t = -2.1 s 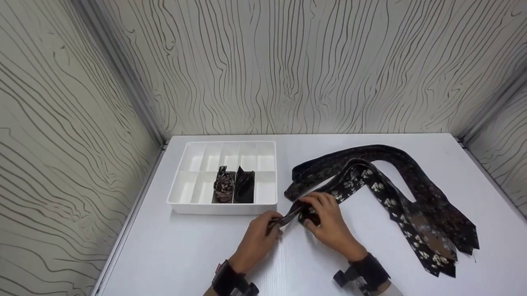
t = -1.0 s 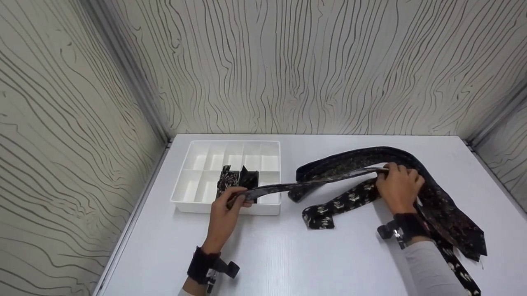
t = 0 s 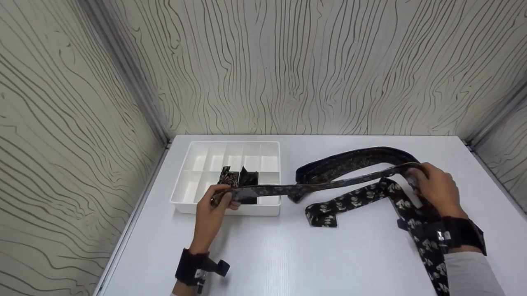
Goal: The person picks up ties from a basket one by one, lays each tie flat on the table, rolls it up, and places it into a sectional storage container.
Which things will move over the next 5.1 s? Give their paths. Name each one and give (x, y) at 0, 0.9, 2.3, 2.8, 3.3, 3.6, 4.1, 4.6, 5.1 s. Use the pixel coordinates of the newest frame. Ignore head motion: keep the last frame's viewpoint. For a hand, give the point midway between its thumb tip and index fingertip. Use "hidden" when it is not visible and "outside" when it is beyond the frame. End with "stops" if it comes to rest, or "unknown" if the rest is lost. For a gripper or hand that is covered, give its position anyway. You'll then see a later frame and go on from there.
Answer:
brown and grey patterned tie: (342, 183) (316, 254) (314, 250) (318, 251) (318, 250) (348, 248) (348, 252) (346, 252) (341, 252)
left hand: (237, 198) (190, 232) (193, 233) (200, 233) (211, 232) (220, 233) (231, 235) (241, 237) (243, 244)

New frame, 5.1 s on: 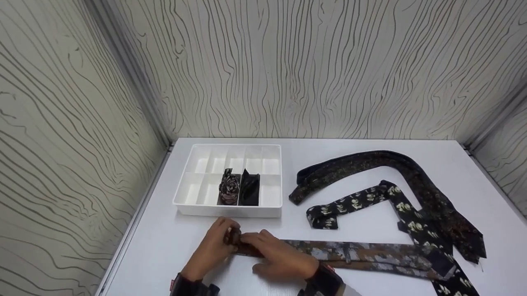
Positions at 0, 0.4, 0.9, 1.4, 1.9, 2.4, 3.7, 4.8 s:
left hand: (245, 246) (249, 249) (251, 256) (256, 257) (268, 260) (270, 260) (277, 259) (280, 262)
right hand: (253, 259) (250, 250) (253, 258) (259, 262) (265, 259) (273, 263) (284, 261) (284, 261)

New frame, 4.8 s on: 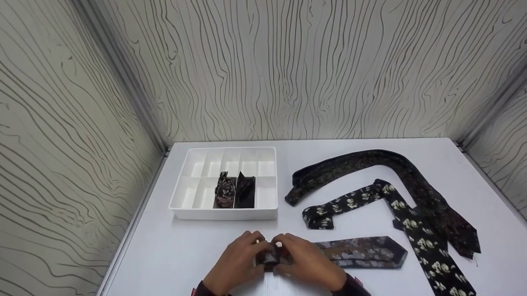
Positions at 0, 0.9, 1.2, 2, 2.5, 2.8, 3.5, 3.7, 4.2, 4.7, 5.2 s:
brown and grey patterned tie: (336, 252) (337, 253) (334, 253) (334, 251) (330, 249) (286, 258) (288, 261) (288, 264) (291, 264) stops
left hand: (277, 263) (279, 261) (282, 263) (285, 267) (287, 265) (289, 264) (293, 268) (292, 269) (295, 268) (297, 270) (299, 272)
right hand: (281, 263) (285, 263) (285, 264) (292, 264) (289, 269) (291, 266) (295, 272) (295, 273) (299, 272) stops

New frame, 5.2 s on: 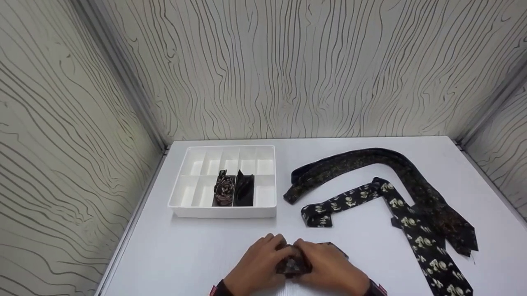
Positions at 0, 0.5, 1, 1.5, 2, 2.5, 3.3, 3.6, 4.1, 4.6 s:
brown and grey patterned tie: (293, 262) (295, 263) (299, 264) (301, 266) (300, 266) (297, 261) (288, 242) (278, 222) (261, 181) (262, 182)
left hand: (298, 270) (301, 271) (304, 274) (307, 274) (304, 261) (306, 262) (299, 248) (288, 232) (270, 190) (270, 191)
right hand: (300, 271) (300, 272) (304, 273) (308, 274) (309, 279) (309, 271) (297, 248) (292, 226) (283, 202) (282, 203)

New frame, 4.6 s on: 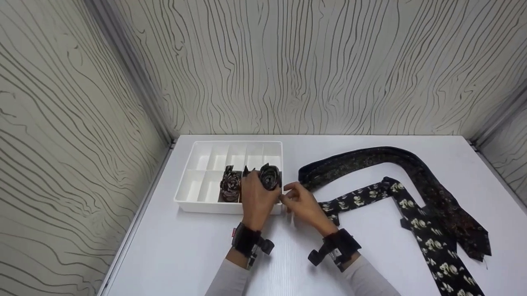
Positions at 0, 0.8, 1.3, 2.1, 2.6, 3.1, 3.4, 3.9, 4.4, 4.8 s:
black tie with white flowers: (398, 191) (398, 191) (398, 191) (389, 208) (379, 204) (356, 227) (338, 223) (321, 230) (321, 245) (317, 245)
left hand: (277, 189) (280, 190) (279, 194) (319, 222) (285, 231) (249, 226) (233, 223) (207, 220) (191, 219) (187, 225)
right hand: (288, 200) (288, 200) (304, 209) (325, 219) (353, 224) (390, 234) (384, 235) (405, 247) (428, 258) (428, 255)

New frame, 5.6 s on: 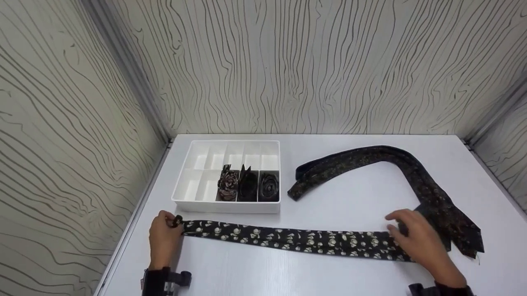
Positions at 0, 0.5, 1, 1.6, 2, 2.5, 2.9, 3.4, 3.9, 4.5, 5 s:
black tie with white flowers: (309, 241) (313, 242) (320, 242) (340, 241) stops
left hand: (186, 229) (196, 227) (214, 226) (222, 225) (239, 227) (238, 227) (249, 232) (248, 240) (249, 241) (253, 250) (259, 250)
right hand: (392, 234) (351, 253) (350, 253) (298, 246) (268, 252) (250, 239) (251, 237) (251, 240) (254, 243) (264, 248) (264, 249)

